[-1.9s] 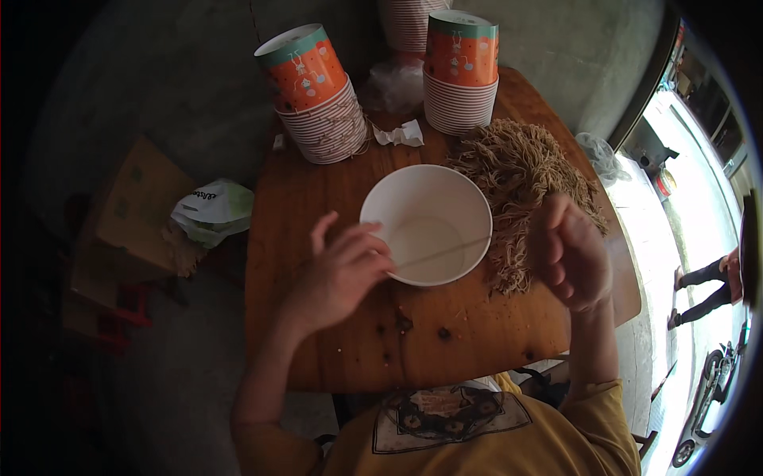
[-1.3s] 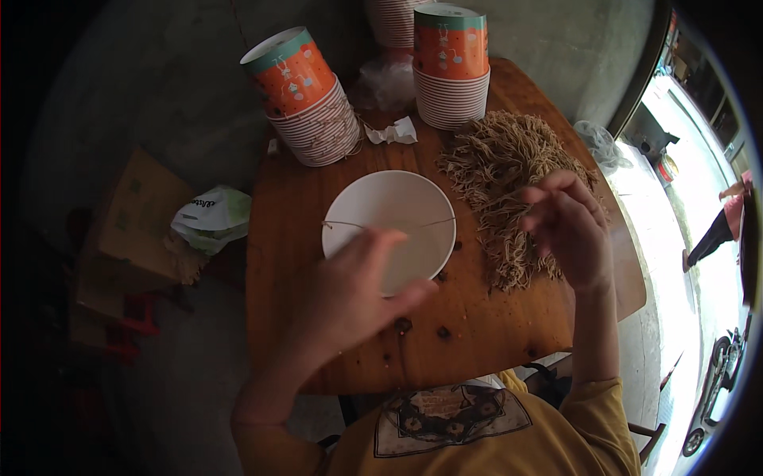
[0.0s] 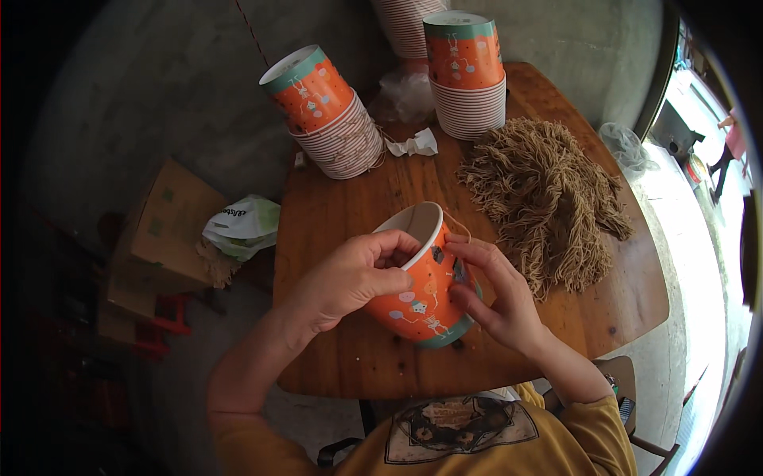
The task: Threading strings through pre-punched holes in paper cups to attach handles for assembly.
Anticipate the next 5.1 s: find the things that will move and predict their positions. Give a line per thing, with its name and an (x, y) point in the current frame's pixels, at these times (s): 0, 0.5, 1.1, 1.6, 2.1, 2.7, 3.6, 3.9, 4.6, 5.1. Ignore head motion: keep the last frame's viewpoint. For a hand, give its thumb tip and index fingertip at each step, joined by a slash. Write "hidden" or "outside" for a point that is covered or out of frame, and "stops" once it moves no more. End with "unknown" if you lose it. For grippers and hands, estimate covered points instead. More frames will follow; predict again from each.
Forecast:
orange paper cup with white interior: (424, 283) (428, 255) (425, 254) (428, 255) (406, 227) (406, 219) (419, 229) stops
piece of brown twine: (461, 227) (465, 232) (478, 227) (485, 231) (515, 219) (477, 198) (448, 215) (447, 215) (447, 221) (450, 220)
left hand: (412, 281)/(426, 259) (423, 268)/(436, 245) (437, 273)/(448, 251) (444, 282)/(455, 260) (422, 276)/(430, 262) (419, 260)/(424, 244) (426, 253)/(433, 235) (432, 254)/(436, 231) (429, 265)/(440, 232) (433, 267)/(442, 234)
right hand: (458, 294)/(453, 251) (458, 290)/(451, 260) (474, 276)/(465, 258) (486, 277)/(470, 265) (600, 260)/(598, 248) (623, 239)/(600, 219) (451, 257)/(471, 252) (448, 253)/(465, 249) (446, 259)/(457, 258) (451, 256)/(461, 256)

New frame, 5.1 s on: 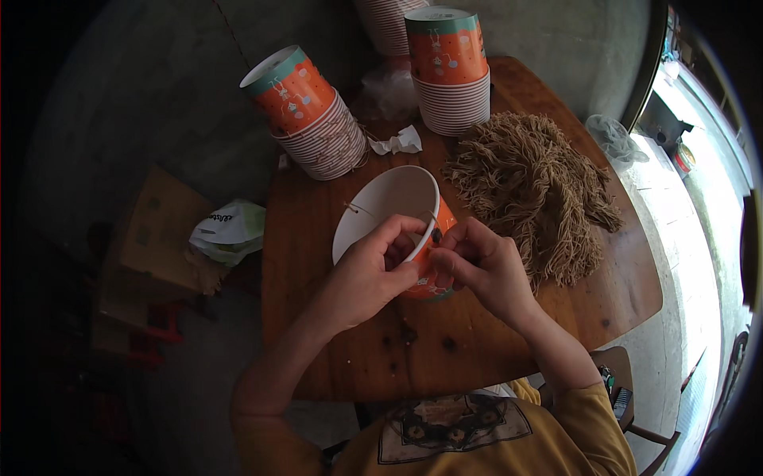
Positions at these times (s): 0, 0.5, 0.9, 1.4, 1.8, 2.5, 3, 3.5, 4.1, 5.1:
orange paper cup with white interior: (399, 232) (396, 232) (398, 235) (424, 242) (425, 240) (428, 240) (434, 244) stops
piece of brown twine: (434, 219) (436, 219) (443, 231) (457, 259) (487, 235) (488, 231) (490, 235) (503, 239) (505, 246) (508, 247)
left hand: (419, 267)/(427, 233) (421, 270)/(432, 236) (430, 256)/(439, 255) (435, 249)/(437, 253) (476, 226)/(478, 227) (483, 237)/(490, 245) (500, 253)/(504, 262) (502, 245)/(512, 253) stops
right hand: (437, 255)/(448, 255) (438, 251)/(449, 253) (443, 260)/(455, 263) (506, 274)/(505, 256) (500, 246)/(497, 234) (495, 228)/(492, 212) (494, 229)/(488, 217) (513, 260)/(521, 243) (520, 259)/(526, 262) (524, 257)/(527, 262)

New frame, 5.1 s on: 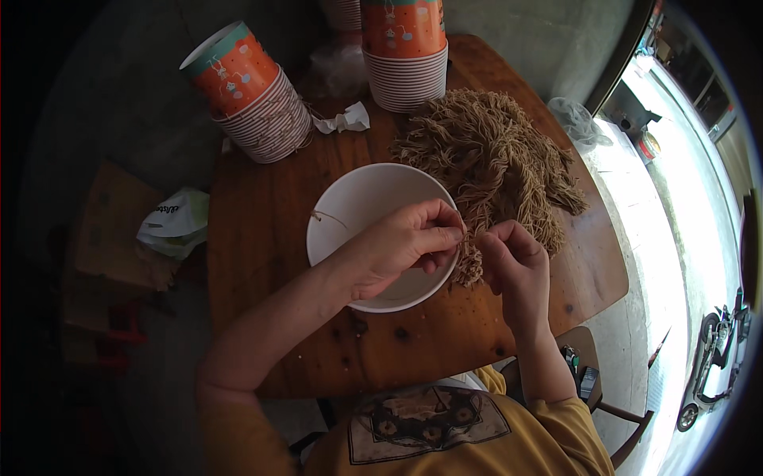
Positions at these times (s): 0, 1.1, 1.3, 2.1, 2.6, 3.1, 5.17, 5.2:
orange paper cup with white interior: (384, 236) (388, 236) (389, 235) (390, 235) (373, 258) (367, 262) (358, 253) (358, 252)
piece of brown twine: (463, 232) (462, 225) (467, 226) (466, 239) (444, 278) (435, 290) (342, 244) (342, 244)
left hand: (461, 233)/(463, 236) (456, 242)/(457, 222) (458, 250)/(460, 225) (459, 254)/(459, 223) (435, 294)/(442, 248) (428, 303)/(435, 255) (414, 271)/(436, 236) (414, 270)/(435, 237)
right hand: (481, 243)/(484, 248) (476, 248)/(470, 229) (480, 247)/(477, 230) (482, 239)/(482, 233) (465, 283)/(463, 276) (458, 295)/(453, 287) (436, 278)/(445, 271) (436, 278)/(445, 271)

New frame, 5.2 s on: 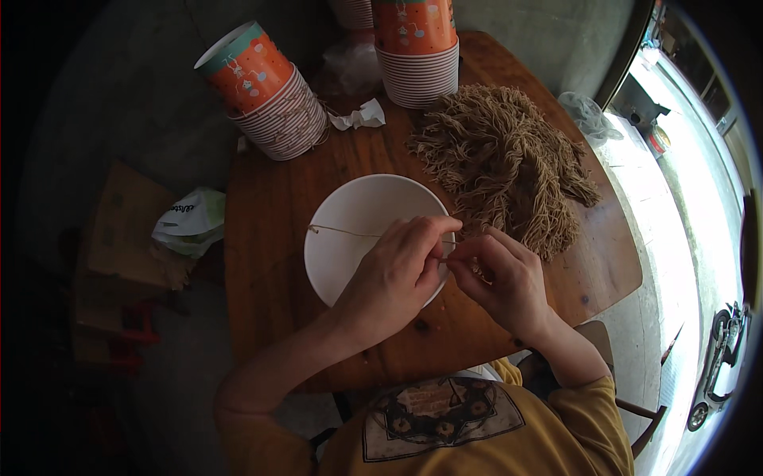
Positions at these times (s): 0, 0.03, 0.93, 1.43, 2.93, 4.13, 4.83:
piece of brown twine: (364, 234) (364, 234) (370, 235) (365, 236) (381, 227) stops
left hand: (435, 260)/(456, 225) (434, 259)/(455, 225) (431, 264)/(430, 253) (439, 261)/(436, 242) (455, 258)/(451, 229) stops
right hand: (456, 266)/(465, 259) (456, 267)/(465, 259) (454, 268)/(460, 259) (454, 263)/(461, 255) (471, 263)/(474, 253) (470, 259)/(470, 248) (469, 257)/(471, 248)

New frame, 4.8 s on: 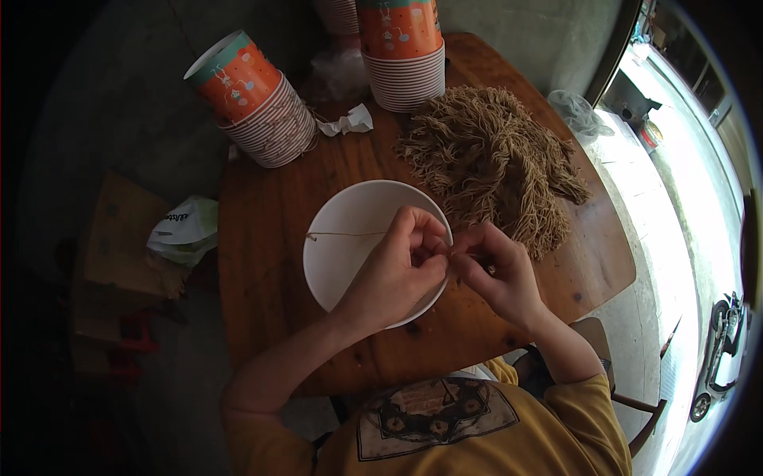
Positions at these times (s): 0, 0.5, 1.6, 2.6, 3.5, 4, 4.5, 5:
piece of brown twine: (370, 233) (372, 241) (373, 240) (369, 244) (362, 247) stops
left hand: (443, 260)/(440, 234) (448, 266)/(438, 254) (442, 262)/(429, 254) (444, 255)/(440, 246) (440, 254)/(443, 248) (440, 250)/(440, 231) (430, 253)/(430, 234) (428, 259)/(429, 247)

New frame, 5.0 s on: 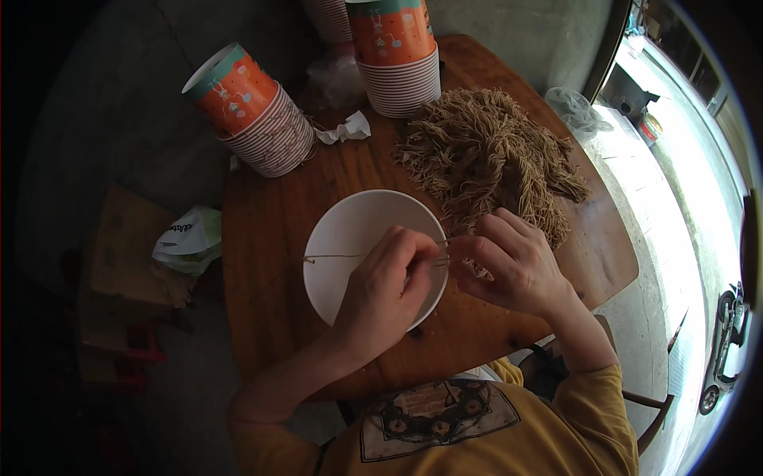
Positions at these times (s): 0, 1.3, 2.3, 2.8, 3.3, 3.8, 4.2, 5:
orange paper cup with white interior: (376, 262) (381, 261) (372, 267) (360, 299) (374, 273) (375, 275) (389, 283) (386, 289)
piece of brown twine: (360, 255) (376, 250) (419, 206) (321, 310) (338, 266) (384, 249) (392, 260) (387, 251)
left hand: (426, 263)/(427, 252) (431, 270)/(434, 264) (381, 341)/(373, 325) (429, 276)/(419, 256) (443, 265)/(432, 258) (456, 281)/(454, 266) (464, 283)/(461, 271) (458, 294)/(460, 277)
right hand: (463, 266)/(465, 248) (479, 252)/(476, 254) (476, 220)/(469, 205) (433, 260)/(424, 248) (446, 252)/(438, 238) (456, 260)/(451, 244) (447, 252)/(459, 237) (444, 259)/(455, 249)

